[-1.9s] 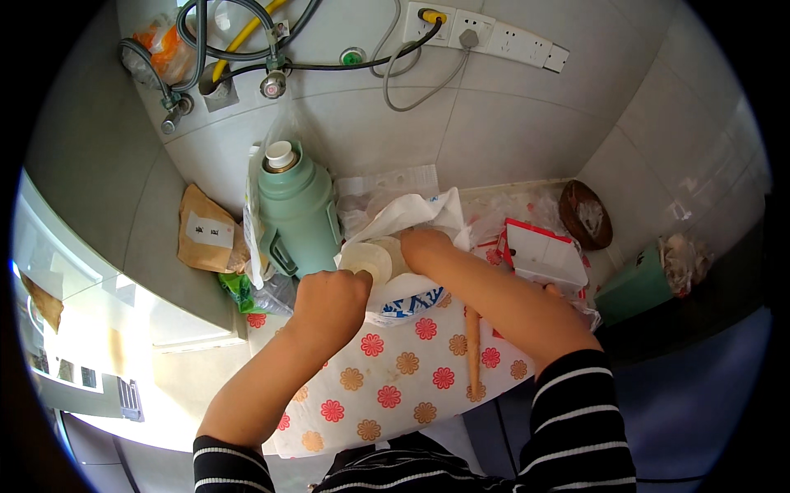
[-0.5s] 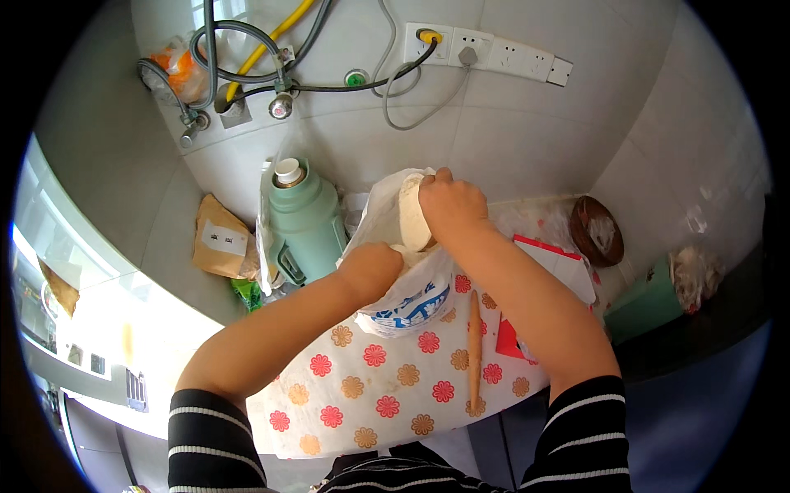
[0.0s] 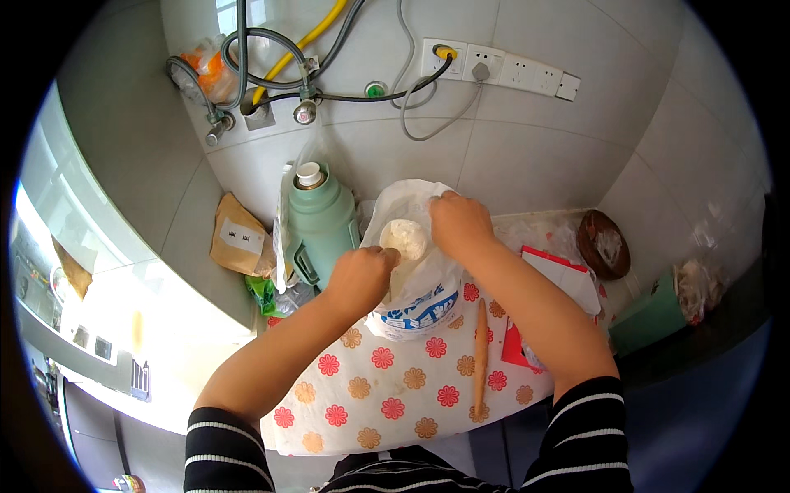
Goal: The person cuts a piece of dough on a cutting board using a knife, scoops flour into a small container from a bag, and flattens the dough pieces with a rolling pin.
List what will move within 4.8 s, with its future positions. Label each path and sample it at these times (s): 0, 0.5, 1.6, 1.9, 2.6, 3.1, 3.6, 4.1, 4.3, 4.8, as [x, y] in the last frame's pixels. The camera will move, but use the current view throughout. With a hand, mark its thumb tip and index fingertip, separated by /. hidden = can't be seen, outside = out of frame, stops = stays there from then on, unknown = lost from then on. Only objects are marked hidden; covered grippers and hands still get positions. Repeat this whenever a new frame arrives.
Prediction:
small white plastic cup: [402, 240] [413, 229] [117, 438] [91, 424] [60, 362] [69, 318] [73, 318] [66, 318] stops
white flour bag with blue print: [411, 269] [413, 270] [383, 296] [383, 296] hidden hidden hidden hidden hidden hidden
left hand: [386, 265]/[391, 263] [399, 252]/[403, 250] [124, 450]/[121, 445] [97, 435]/[95, 432] [63, 372]/[61, 366] [63, 347]/[62, 340] [67, 356]/[67, 351] [78, 370]/[75, 358] stops
right hand: [444, 221]/[432, 211] [450, 231]/[426, 200] [136, 450]/[113, 413] [104, 436]/[86, 401] [65, 369]/[56, 343] [71, 323]/[68, 304] [73, 312]/[74, 312] [81, 362]/[82, 359] [81, 360]/[80, 355] [79, 375]/[77, 367]

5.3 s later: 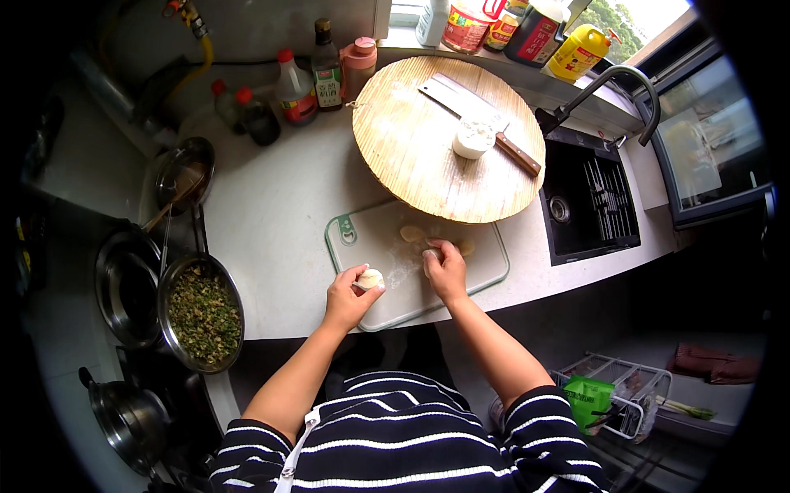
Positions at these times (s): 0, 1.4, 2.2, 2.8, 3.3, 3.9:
small dough piece: [370, 279] hidden [408, 279] [399, 263] [398, 261] hidden
left hand: [379, 289]/[363, 267] [396, 275]/[401, 242] [381, 280]/[382, 256] [405, 281]/[395, 253] [382, 279]/[383, 255] [375, 276]/[382, 256]
right hand: [427, 256]/[425, 243] [409, 258]/[412, 240] [416, 289]/[411, 275] [419, 241]/[416, 224] [403, 277]/[400, 248] [387, 295]/[394, 258]

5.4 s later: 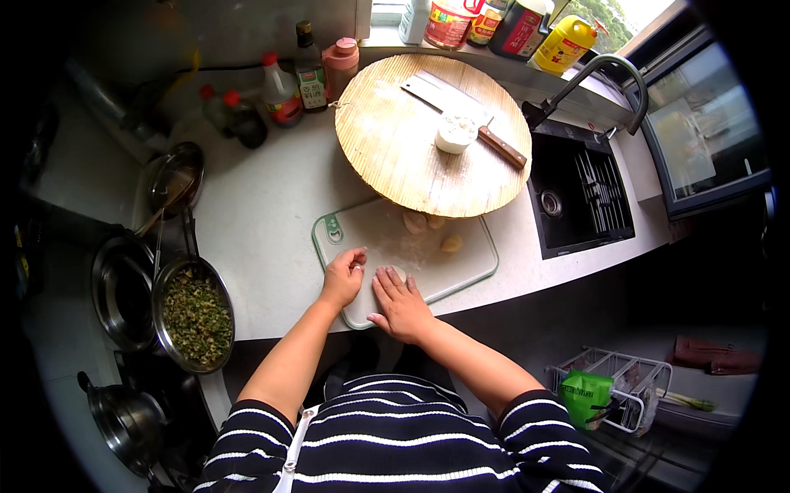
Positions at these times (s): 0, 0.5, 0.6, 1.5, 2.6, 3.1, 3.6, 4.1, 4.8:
small dough piece: [413, 221] [413, 221] [413, 221] [413, 221] [413, 221] [413, 221] [413, 221] [413, 221] [439, 257]
left hand: [357, 267]/[363, 250] [410, 244]/[404, 216] [412, 242]/[409, 213] [389, 259]/[383, 244] [389, 259]/[384, 240] [374, 263]/[374, 251] [356, 262]/[363, 249] [385, 228]/[376, 210] [402, 257]/[401, 263]
right hand: [370, 310]/[376, 280] [429, 229]/[438, 215] [427, 232]/[432, 221] [413, 263]/[415, 252] [420, 269]/[421, 247] [396, 272]/[398, 254] [370, 298]/[388, 251] [413, 247]/[414, 238] [425, 275]/[433, 253]

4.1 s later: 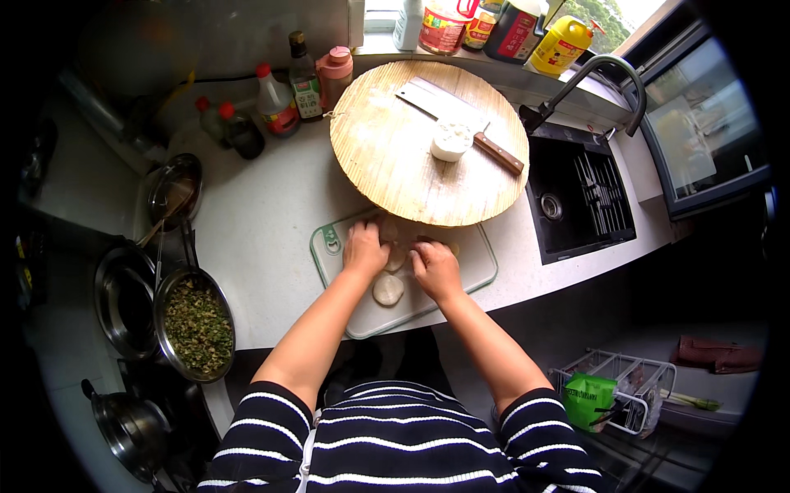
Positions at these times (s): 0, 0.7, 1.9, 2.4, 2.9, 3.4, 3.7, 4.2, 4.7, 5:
small dough piece: [390, 229] [427, 273] hidden [423, 265] [421, 264] [418, 263] [419, 266] [422, 282] [469, 266] [476, 264]
small dough piece: [394, 258] [394, 258] [394, 258] [394, 258] [394, 258] [398, 258] [392, 254] [381, 249] stops
left hand: [384, 236]/[374, 218] [400, 265]/[400, 271] [378, 289]/[379, 278] [370, 285]/[372, 274] [370, 287]/[371, 274] [393, 268]/[392, 246] [393, 265]/[391, 242] [384, 255]/[380, 240] [381, 284]/[381, 265] [373, 281]/[372, 264]
right hand: [412, 255]/[412, 246] [424, 283]/[431, 261] [428, 269]/[433, 256] [425, 277]/[437, 259] [398, 295]/[415, 260] [420, 273]/[429, 261] [422, 274]/[426, 252] [431, 291]/[431, 276] [462, 273]/[472, 253] [438, 261]/[446, 242]

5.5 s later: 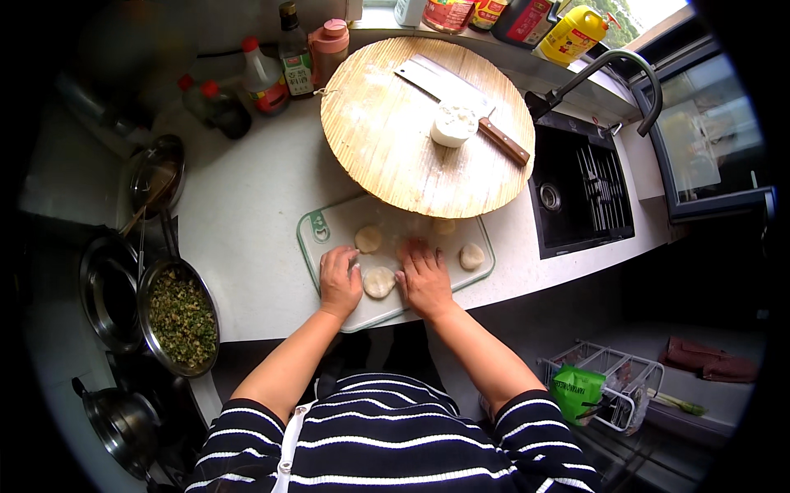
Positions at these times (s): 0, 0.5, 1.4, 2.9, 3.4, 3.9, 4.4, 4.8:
small dough piece: [379, 282] [379, 282] [379, 282] [379, 282] [379, 282] [379, 282] [383, 282] [380, 260]
small dough piece: [369, 238] [369, 238] [369, 238] [374, 236] [393, 234] [410, 232] [426, 230] [426, 230]
small dough piece: [413, 250] hidden hidden [453, 238] stops
left hand: [353, 268]/[354, 253] [353, 264]/[354, 250] [354, 268]/[355, 255] [336, 256]/[343, 242] [340, 256]/[347, 245] [344, 258]/[348, 246] [384, 287]/[376, 270] [379, 281]/[375, 249]
right hand: [398, 274]/[403, 245] [413, 243]/[417, 242] [389, 270]/[403, 235] [370, 253]/[367, 226] [399, 252]/[405, 223] [398, 249]/[397, 250] [401, 279]/[410, 250] [403, 277]/[399, 250]

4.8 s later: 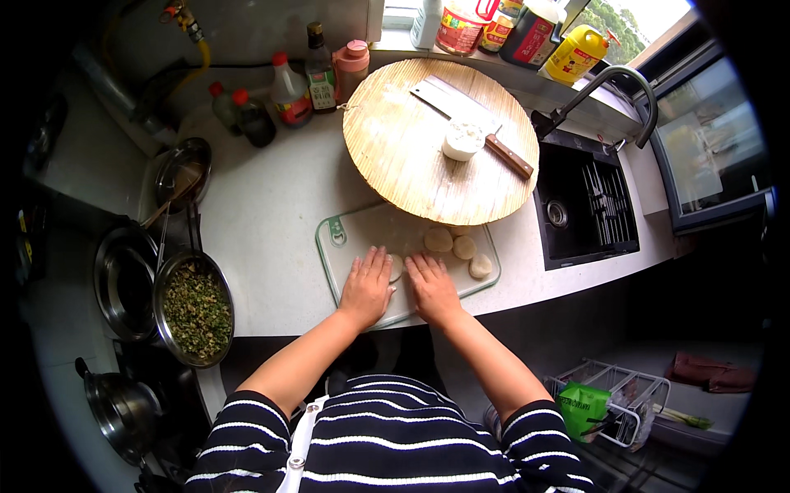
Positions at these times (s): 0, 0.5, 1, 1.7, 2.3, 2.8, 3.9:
left hand: [390, 288]/[388, 257] [386, 284]/[385, 254] [372, 302]/[374, 272] [383, 268]/[378, 251] [399, 286]/[395, 259] [378, 291]/[374, 266] [393, 281]/[382, 245]
right hand: [414, 285]/[410, 260] [395, 288]/[387, 255] [374, 309]/[382, 269] [417, 261]/[414, 251] [422, 273]/[423, 239] [394, 272]/[384, 247] [432, 277]/[445, 247]

